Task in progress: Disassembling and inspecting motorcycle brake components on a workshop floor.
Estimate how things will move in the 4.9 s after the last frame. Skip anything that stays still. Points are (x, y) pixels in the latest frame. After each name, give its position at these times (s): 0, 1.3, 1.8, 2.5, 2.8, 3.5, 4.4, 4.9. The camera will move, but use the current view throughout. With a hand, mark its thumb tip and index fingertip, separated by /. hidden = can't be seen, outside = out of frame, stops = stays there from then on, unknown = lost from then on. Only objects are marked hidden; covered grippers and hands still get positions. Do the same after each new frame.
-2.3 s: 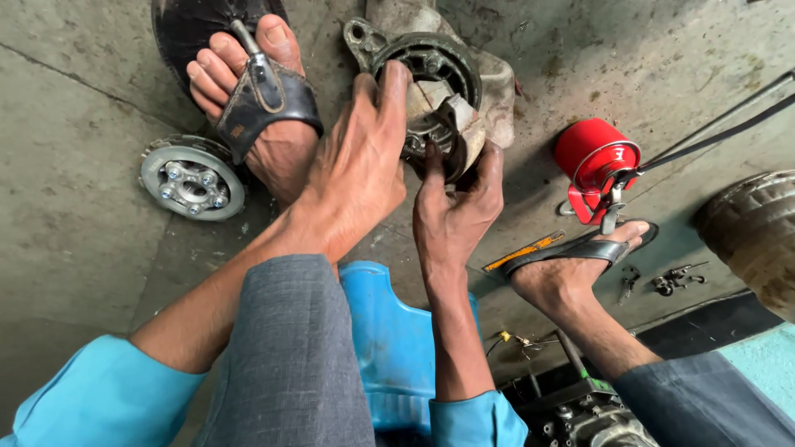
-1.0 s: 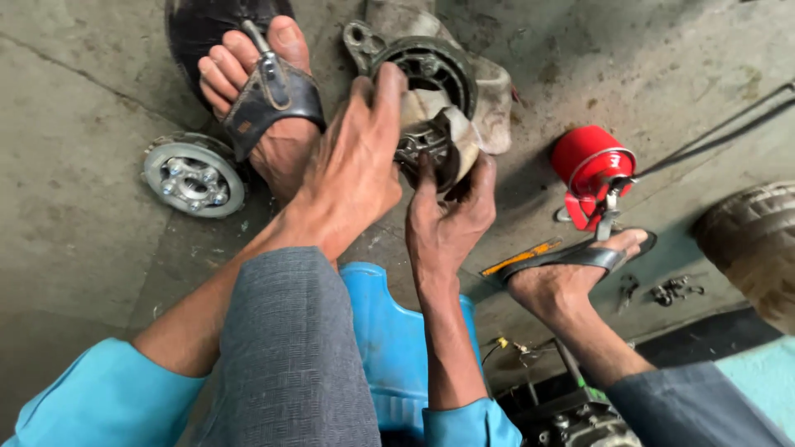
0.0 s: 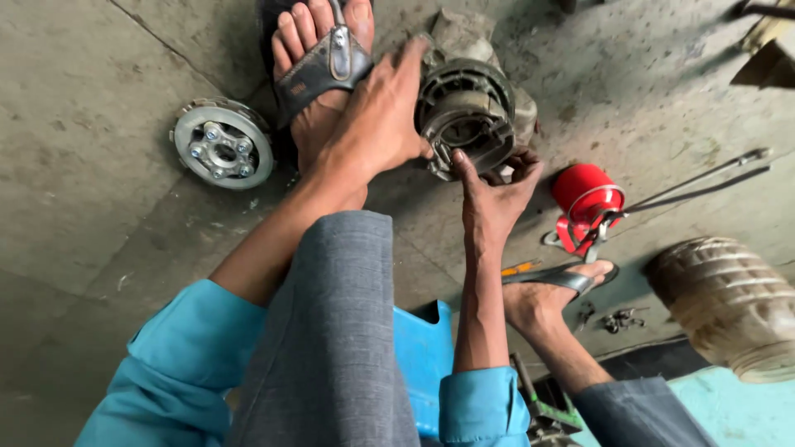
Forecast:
pair of curved brake shoes with springs: (466, 132) (473, 144) (467, 152) (455, 131) (452, 128) (446, 125) (469, 150) (474, 153)
round metal brake backing plate: (466, 106) (460, 144) (460, 116) (452, 126) (450, 124) (447, 120) (486, 129) (486, 129)
left hand: (432, 145)/(418, 22) (446, 146)/(430, 130) (440, 159)/(428, 148) (443, 144)/(434, 134) (447, 141)/(435, 127) (442, 137)/(433, 117) (454, 161)/(440, 140) (455, 165)/(445, 148)
right hand: (460, 154)/(509, 148) (472, 142)/(482, 109) (462, 157)/(471, 134) (456, 130)/(461, 111) (455, 121)/(457, 107) (443, 117)/(451, 103) (465, 147)/(494, 130) (489, 147)/(504, 138)

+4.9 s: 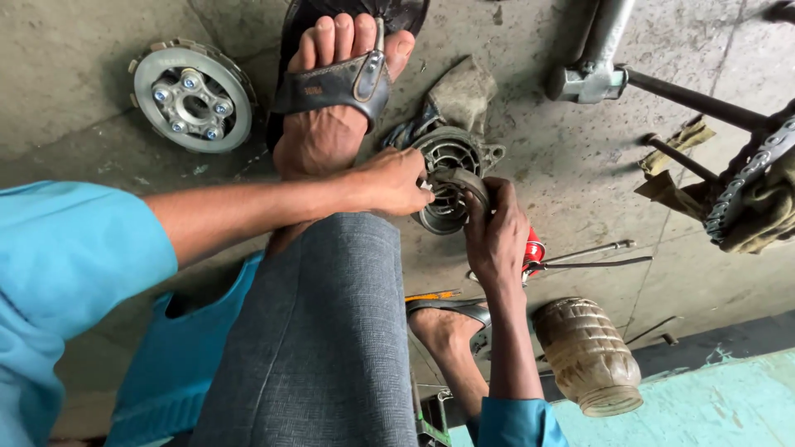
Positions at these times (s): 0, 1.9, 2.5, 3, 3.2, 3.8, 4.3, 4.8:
pair of curved brake shoes with springs: (450, 190) outside outside outside outside outside outside outside
left hand: (427, 196)/(416, 174) outside unknown

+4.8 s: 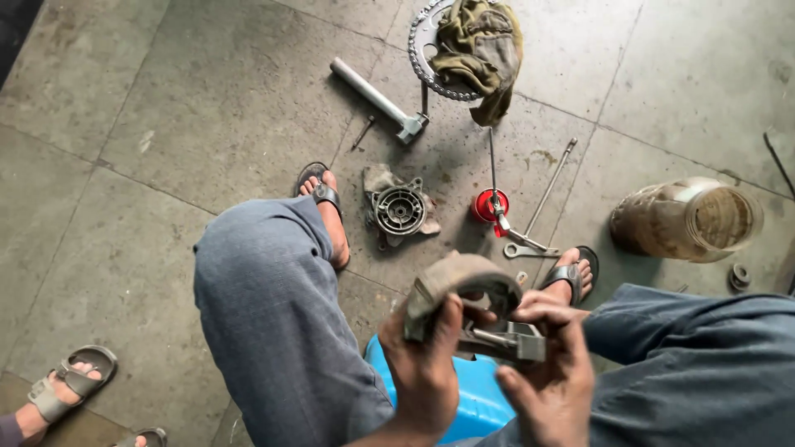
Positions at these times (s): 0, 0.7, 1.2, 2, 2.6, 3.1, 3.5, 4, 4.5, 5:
pair of curved brake shoes with springs: (470, 313) (485, 357) (481, 344) (475, 348) (464, 328) (466, 377) (445, 396) (459, 381) (449, 335) (492, 281)
left hand: (457, 303)/(471, 282) (456, 319)/(478, 308) (435, 308)/(471, 300) (433, 325)/(450, 303) (430, 298)/(434, 271) (449, 373)/(452, 308) (428, 370)/(441, 331) (418, 366)/(423, 335) (408, 333)/(404, 285) (474, 258)/(471, 243)
right hand: (517, 364)/(538, 314) (480, 356)/(510, 316) (495, 337)/(510, 316) (494, 346)/(518, 312) (498, 302)/(504, 269) (482, 337)/(481, 309) (478, 386)/(465, 340) (497, 372)/(492, 352) (493, 323)/(485, 299) (520, 261)/(514, 243)

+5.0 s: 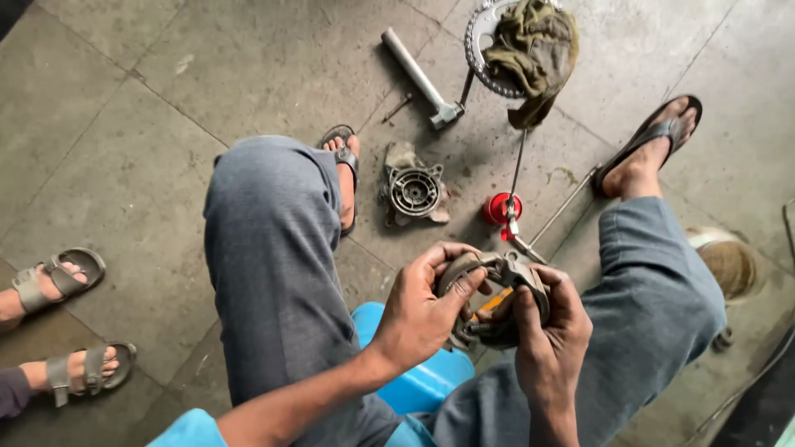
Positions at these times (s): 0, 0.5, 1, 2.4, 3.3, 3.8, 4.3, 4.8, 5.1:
pair of curved brake shoes with springs: (492, 298) (486, 305) (493, 311) (444, 197) (464, 206) (429, 185) (423, 184) stops
dirty grey rag: (402, 159) (402, 159) (402, 159) (402, 162) (434, 150) stops
left hand: (481, 274)/(481, 258) (489, 303)/(496, 267) (483, 295)/(486, 273) (402, 226)/(385, 172) (392, 192)/(405, 146) (416, 179)/(417, 173) (416, 166)/(413, 170) stops
right hand: (523, 286)/(522, 268) (497, 307)/(505, 278) (498, 298)/(496, 281) (459, 191)/(454, 190) (480, 198)/(472, 196) (441, 190)/(436, 191) (431, 182)/(433, 181) (428, 173)/(435, 175) (427, 171)/(435, 175)

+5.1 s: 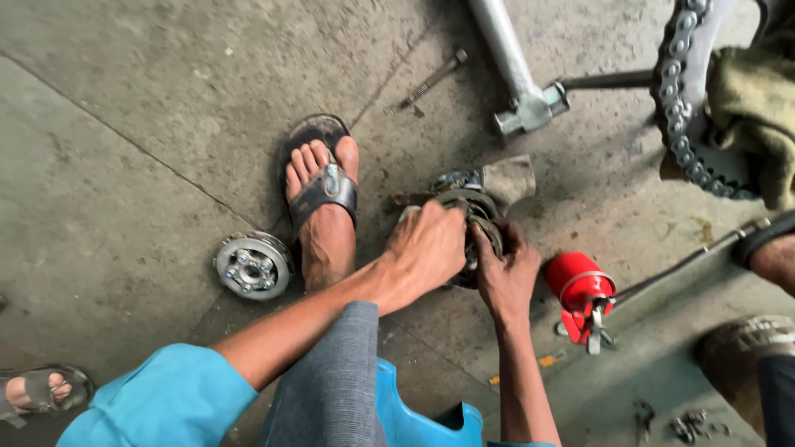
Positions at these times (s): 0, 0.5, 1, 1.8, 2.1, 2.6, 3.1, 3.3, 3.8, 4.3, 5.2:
pair of curved brake shoes with springs: (470, 246) (472, 239) (466, 239) (456, 240) (453, 240) (460, 223) (468, 232) (469, 232) (461, 250) (457, 243) (454, 251)
left hand: (455, 228)/(449, 228) (457, 220)/(458, 216) (447, 221)/(447, 214) (448, 217)/(459, 204) (443, 226)/(445, 223) (458, 236)/(453, 233) (455, 233)/(454, 225) (451, 233)/(453, 223) (450, 229)/(463, 214) (449, 224)/(461, 208) (446, 235)/(451, 220)
right hand: (477, 228)/(489, 226) (481, 222)/(490, 221) (472, 220)/(481, 219) (472, 218)/(476, 204) (466, 215)/(469, 215) (465, 230)/(476, 219) (464, 220)/(475, 212) (474, 215)/(475, 214) (489, 217)/(476, 221) (482, 205)/(479, 204) (478, 217)/(477, 199)

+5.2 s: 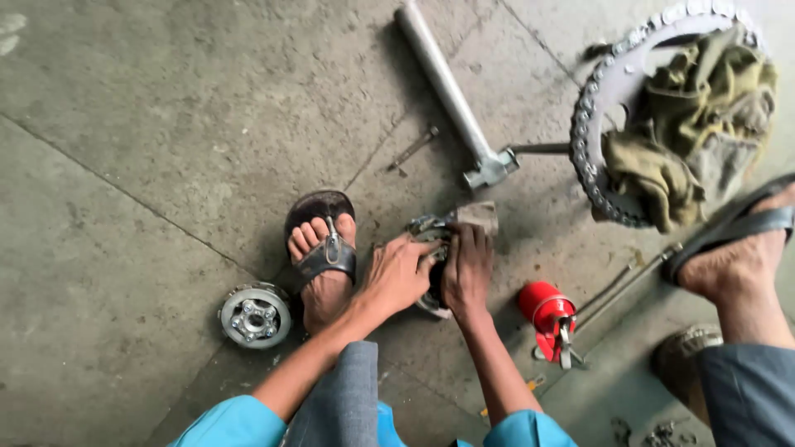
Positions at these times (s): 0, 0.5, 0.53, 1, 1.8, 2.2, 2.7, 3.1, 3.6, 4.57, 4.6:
pair of curved brake shoes with springs: (437, 267) (440, 251) (439, 251) (438, 254) (435, 260) (434, 255) (431, 262) stops
left hand: (430, 254)/(433, 241) (449, 252)/(424, 247) (448, 251)/(423, 245) (440, 244)/(416, 249) (435, 251)/(413, 253) (433, 243)/(413, 251) (432, 241)/(406, 217) (430, 243)/(412, 210) (430, 266)/(431, 223) (442, 283)/(431, 224) (440, 278)/(431, 222)
right hand: (455, 236)/(453, 221) (455, 227)/(445, 221) (455, 226)/(445, 220) (456, 225)/(447, 218) (446, 230)/(442, 226) (445, 225)/(441, 223) (448, 224)/(441, 220) (444, 230)/(438, 219) (451, 235)/(451, 241) (453, 221)/(447, 213) (454, 219)/(446, 211)

